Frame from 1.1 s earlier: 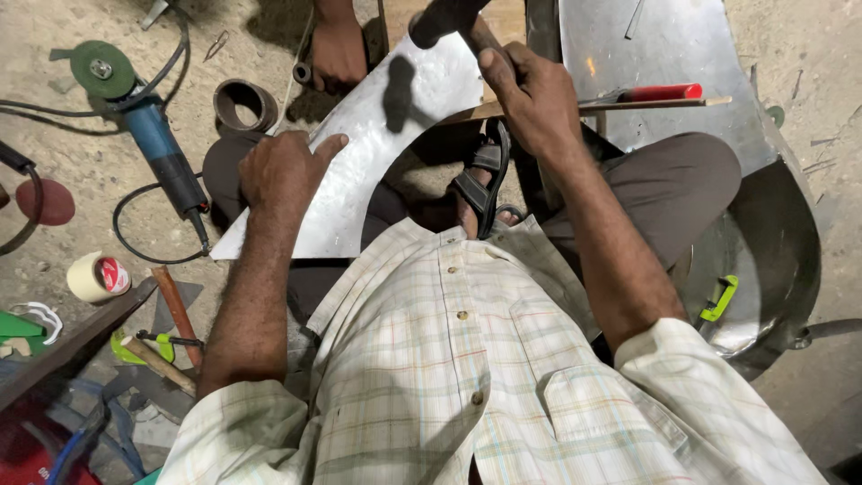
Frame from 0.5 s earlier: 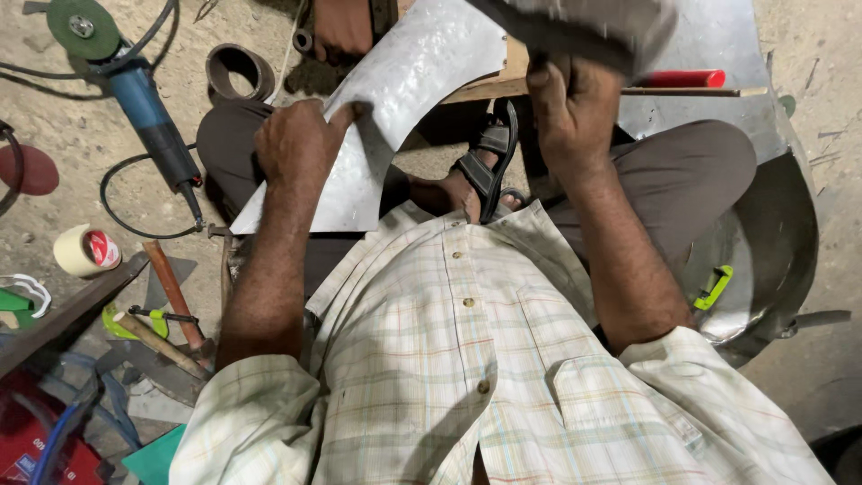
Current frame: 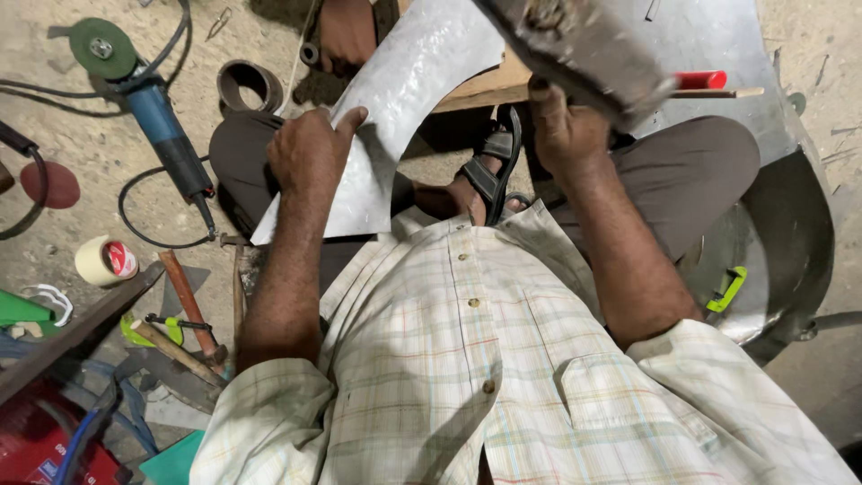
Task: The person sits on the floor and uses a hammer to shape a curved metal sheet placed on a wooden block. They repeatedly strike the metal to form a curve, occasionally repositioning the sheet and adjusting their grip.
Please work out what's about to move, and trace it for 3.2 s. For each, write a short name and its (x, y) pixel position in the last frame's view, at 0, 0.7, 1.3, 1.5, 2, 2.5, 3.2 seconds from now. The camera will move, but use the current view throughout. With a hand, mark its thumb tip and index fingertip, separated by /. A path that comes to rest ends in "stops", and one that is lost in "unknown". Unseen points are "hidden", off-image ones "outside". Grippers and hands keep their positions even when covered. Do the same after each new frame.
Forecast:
curved metal sheet: (379, 104) (370, 104) (374, 107) (378, 92) (378, 79) (381, 72) (363, 78)
heavy steel hammer with wooden handle: (572, 57) outside (595, 45) (472, 57) (459, 43) (444, 56) (486, 53)
left hand: (362, 121)/(328, 130) (338, 133)/(307, 153) (344, 123)/(316, 138) (350, 115)/(322, 132) (355, 93)/(330, 115) (358, 85)/(334, 106) (313, 114)/(313, 142)
right hand: (551, 82)/(533, 91) (514, 53)/(518, 84) (553, 81)/(550, 110) (485, 94)/(508, 106) (475, 86)/(493, 103) (470, 103)/(478, 116) (486, 113)/(514, 111)

